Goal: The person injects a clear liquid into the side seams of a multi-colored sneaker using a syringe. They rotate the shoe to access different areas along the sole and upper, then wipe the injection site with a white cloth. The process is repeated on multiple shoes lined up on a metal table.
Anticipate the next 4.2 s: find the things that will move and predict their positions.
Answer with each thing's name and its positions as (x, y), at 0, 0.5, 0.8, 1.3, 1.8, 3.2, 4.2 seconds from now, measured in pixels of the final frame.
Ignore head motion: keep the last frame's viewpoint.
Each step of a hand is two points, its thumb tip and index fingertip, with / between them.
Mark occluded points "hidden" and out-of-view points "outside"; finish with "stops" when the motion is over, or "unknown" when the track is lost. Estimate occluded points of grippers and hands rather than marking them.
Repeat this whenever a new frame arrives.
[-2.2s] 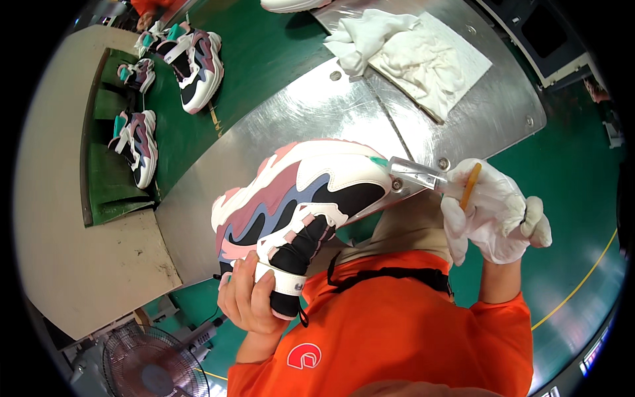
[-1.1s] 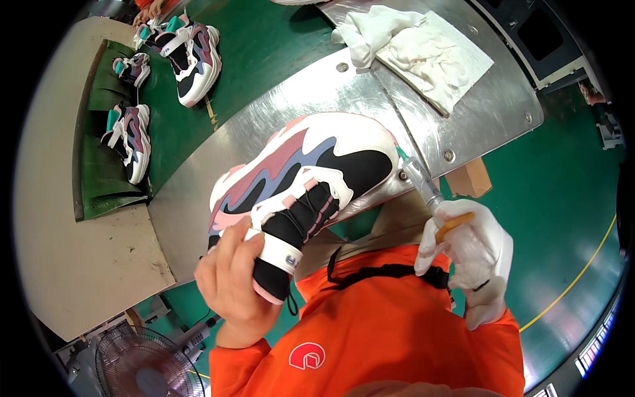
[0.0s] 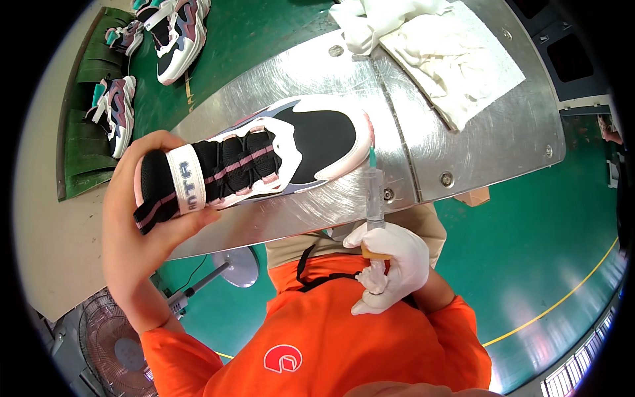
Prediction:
multi-colored sneaker on a teal last: (260, 159) (256, 159) (240, 166) (149, 265) (145, 250) (195, 198) (240, 201)
clear syringe with green tip: (375, 203) (384, 206) (454, 155) (394, 144) (34, 244) (173, 143) (356, 198)
left hand: (207, 218)/(179, 151) (333, 126)/(337, 87) (339, 156)/(345, 125) (83, 224)/(77, 135) (77, 201)/(87, 100) (97, 163)/(119, 112) (113, 163)/(131, 117)
right hand: (352, 304)/(360, 239) (355, 308)/(366, 243) (396, 263)/(447, 168) (507, 320)/(445, 138) unknown

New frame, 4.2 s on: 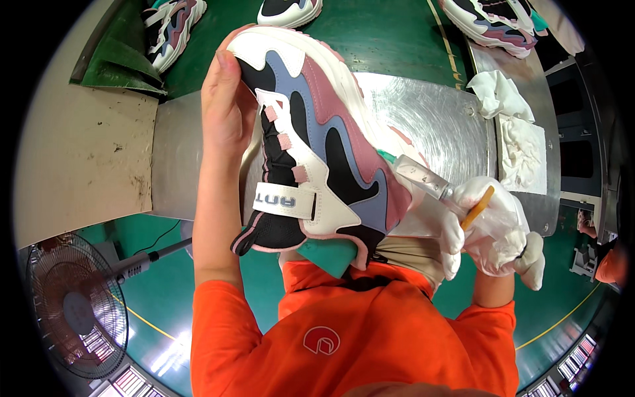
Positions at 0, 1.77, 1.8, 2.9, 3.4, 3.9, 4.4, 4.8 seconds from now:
multi-colored sneaker on a teal last: (317, 154) (268, 142) (265, 134) (294, 168) (310, 167) (337, 180) (372, 195) (366, 195)
clear syringe with green tip: (432, 182) (447, 185) (445, 183) (444, 185) (447, 185) (451, 191) (460, 195) (456, 194)
left hand: (223, 51)/(254, 30) (209, 58)/(225, 62) (206, 57)/(221, 61) (225, 214)/(234, 204) (235, 229)/(252, 221) (277, 267)/(284, 253) (347, 304)/(347, 261) (356, 306)/(360, 255)
right hand: (510, 236)/(463, 192) (500, 283)/(463, 216) (499, 284)/(462, 216) (485, 288)/(461, 217) (477, 305)/(476, 226) (483, 314)/(445, 198) (493, 308)/(451, 201) (530, 258)/(449, 202)

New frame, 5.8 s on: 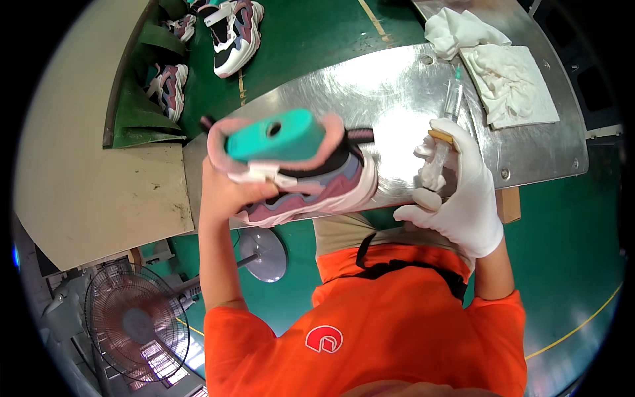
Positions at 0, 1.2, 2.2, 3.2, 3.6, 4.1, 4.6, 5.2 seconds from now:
multi-colored sneaker on a teal last: (293, 169) (299, 139) outside stops
clear syringe with green tip: (449, 114) (415, 19) (512, 104) (525, 109) (515, 122) (315, 135) (318, 137) (333, 137)
multi-colored sneaker on a teal last: outside outside outside (260, 148) (278, 158) (296, 177) (304, 180) (313, 182)
left hand: (279, 192)/(251, 128) (264, 157)/(229, 99) outside (372, 212)/(376, 162) (308, 183)/(288, 144) (306, 229)/(306, 223) (306, 233)/(306, 228) (302, 236)/(303, 230)
right hand: (401, 210)/(434, 127) (373, 101)/(408, 22) (463, 137)/(505, 103) (485, 150)/(517, 94) (522, 151)/(508, 117) (489, 110)/(337, 121) (418, 111)/(350, 131) (383, 113)/(370, 136)

